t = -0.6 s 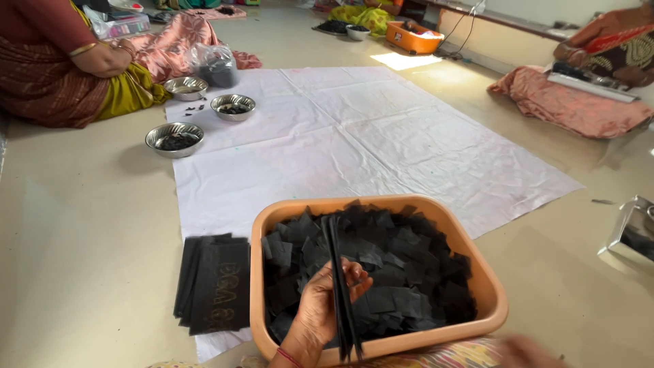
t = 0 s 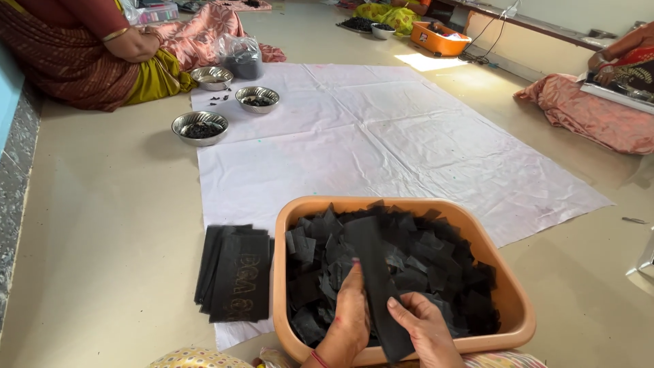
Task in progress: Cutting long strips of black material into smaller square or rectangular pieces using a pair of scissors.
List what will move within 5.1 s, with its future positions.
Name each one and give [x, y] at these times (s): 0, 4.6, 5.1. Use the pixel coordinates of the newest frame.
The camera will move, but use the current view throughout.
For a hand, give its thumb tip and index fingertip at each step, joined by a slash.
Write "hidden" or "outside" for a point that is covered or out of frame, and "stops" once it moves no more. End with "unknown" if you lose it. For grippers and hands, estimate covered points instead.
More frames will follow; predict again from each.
bunch of black fabric strips: [378, 286] [368, 275] [370, 276]
left hand: [362, 267]/[382, 262] [352, 255]/[366, 257] [356, 256]/[370, 262]

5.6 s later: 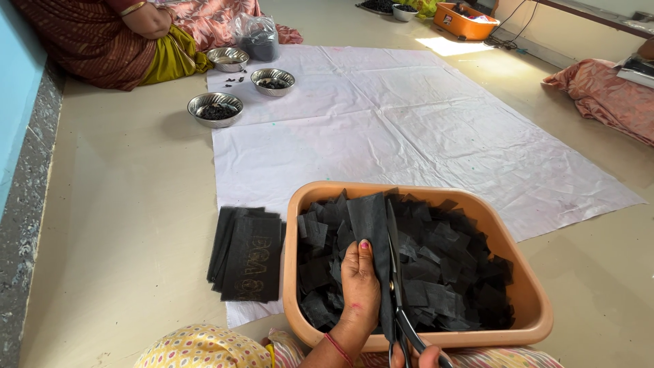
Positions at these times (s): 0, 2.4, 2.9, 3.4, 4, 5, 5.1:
bunch of black fabric strips: [377, 264] [355, 250] [357, 252] [360, 256] [365, 257] stops
black-handled scissors: [393, 286] hidden hidden hidden [444, 310] [454, 317] [456, 317]
left hand: [365, 242]/[378, 252] [347, 226]/[356, 243] [347, 227]/[355, 242] [350, 233]/[361, 238] stops

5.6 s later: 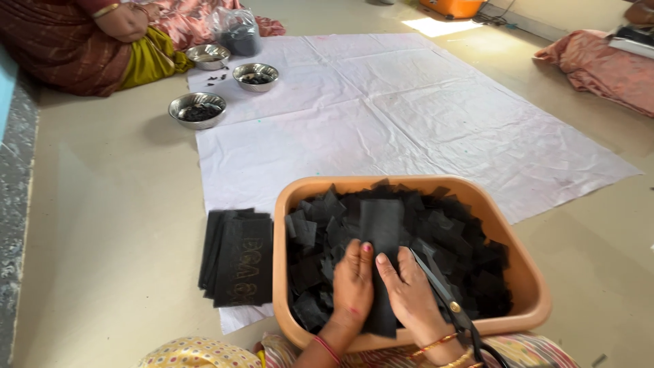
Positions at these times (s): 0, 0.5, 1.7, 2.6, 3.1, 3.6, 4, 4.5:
bunch of black fabric strips: [380, 266] [392, 270] [388, 271] [390, 274] [390, 273] [390, 274] [394, 274] [397, 285]
left hand: [365, 244]/[365, 251] [384, 252]/[380, 256] [374, 263]/[378, 254] [368, 247]/[380, 263] [383, 263]/[382, 268] [380, 264]/[376, 259] [385, 267]/[390, 264] [392, 280]/[385, 284]
right hand: [378, 262]/[386, 261] [398, 256]/[390, 251] [395, 263]/[390, 250] [416, 260]/[405, 250] [415, 262]/[401, 252] [410, 259]/[402, 240] [421, 251]/[402, 243] [406, 257]/[403, 261]

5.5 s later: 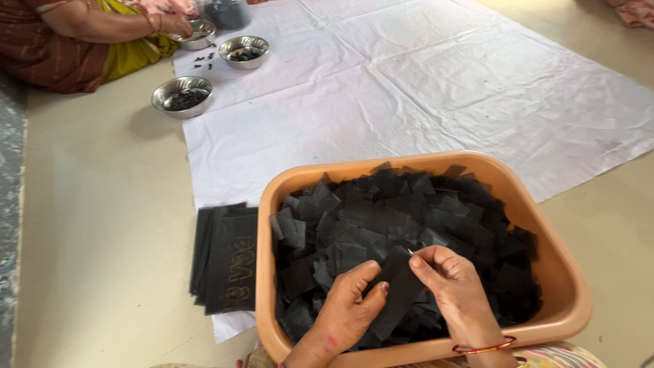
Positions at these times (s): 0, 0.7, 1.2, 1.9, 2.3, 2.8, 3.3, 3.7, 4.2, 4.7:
bunch of black fabric strips: [396, 290] [394, 286] [384, 290] [395, 308] [410, 309] [410, 313] [396, 321] [376, 289] [378, 301] [373, 304]
left hand: [387, 285]/[375, 291] [385, 281]/[368, 287] [357, 261]/[368, 277] [367, 267]/[384, 259] [368, 270]/[387, 271] [370, 277]/[384, 278] [374, 293]/[379, 286] [367, 271]/[377, 276] [375, 279]/[382, 280] [364, 275]/[373, 270]
right hand: [413, 261]/[409, 263] [411, 260]/[412, 270] [405, 260]/[395, 254] [397, 270]/[383, 270] [397, 271]/[384, 276] [390, 271]/[378, 278] [389, 274]/[374, 283] [410, 258]/[399, 273] [408, 261]/[404, 239] [414, 273]/[387, 256]

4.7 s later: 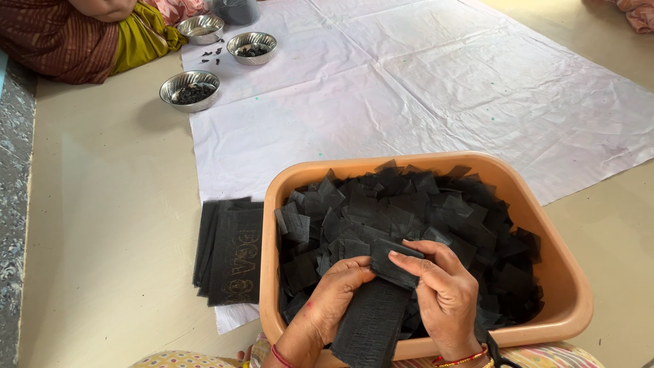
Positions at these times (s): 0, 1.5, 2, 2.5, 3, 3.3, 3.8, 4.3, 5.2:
bunch of black fabric strips: [380, 298] [379, 299] [387, 306] [391, 312] [387, 308] [378, 288] [389, 300] [381, 270] [374, 263]
left hand: [372, 271]/[381, 266] [383, 266]/[390, 270] [394, 280]/[395, 282] [399, 288]/[387, 292] [395, 280]/[393, 283] [376, 258]/[373, 259] [369, 289]/[369, 286] [357, 261]/[359, 259] [373, 259]/[381, 258]
right hand: [422, 270]/[396, 251] [398, 261]/[396, 243] [410, 261]/[408, 264] [408, 260]/[409, 268] [410, 263]/[412, 270] [395, 268]/[391, 268] [386, 287]/[394, 285] [412, 276]/[413, 267] [409, 272]/[391, 243]

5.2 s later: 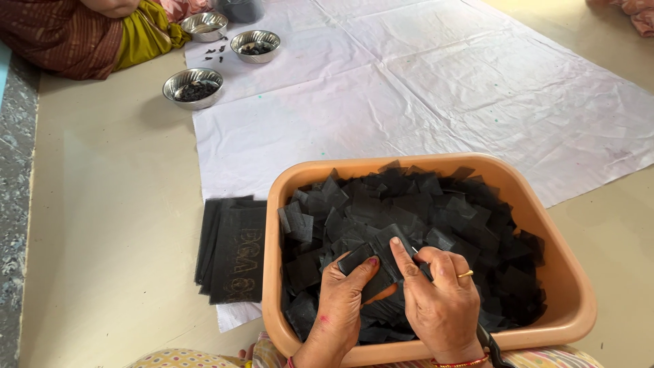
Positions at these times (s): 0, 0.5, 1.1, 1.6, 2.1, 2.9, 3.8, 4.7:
left hand: [375, 258]/[382, 257] [372, 257]/[377, 257] [370, 255]/[378, 252] [372, 254]/[380, 252] [372, 257]/[375, 259] [378, 260]/[383, 258] [371, 256]/[373, 254] [365, 252]/[372, 250]
right hand: [411, 271]/[393, 242] [401, 273]/[381, 245] [389, 265]/[386, 242] [398, 266]/[392, 243] [388, 267]/[388, 245] [404, 258]/[403, 237] [385, 267]/[386, 251] [379, 277]/[379, 261]

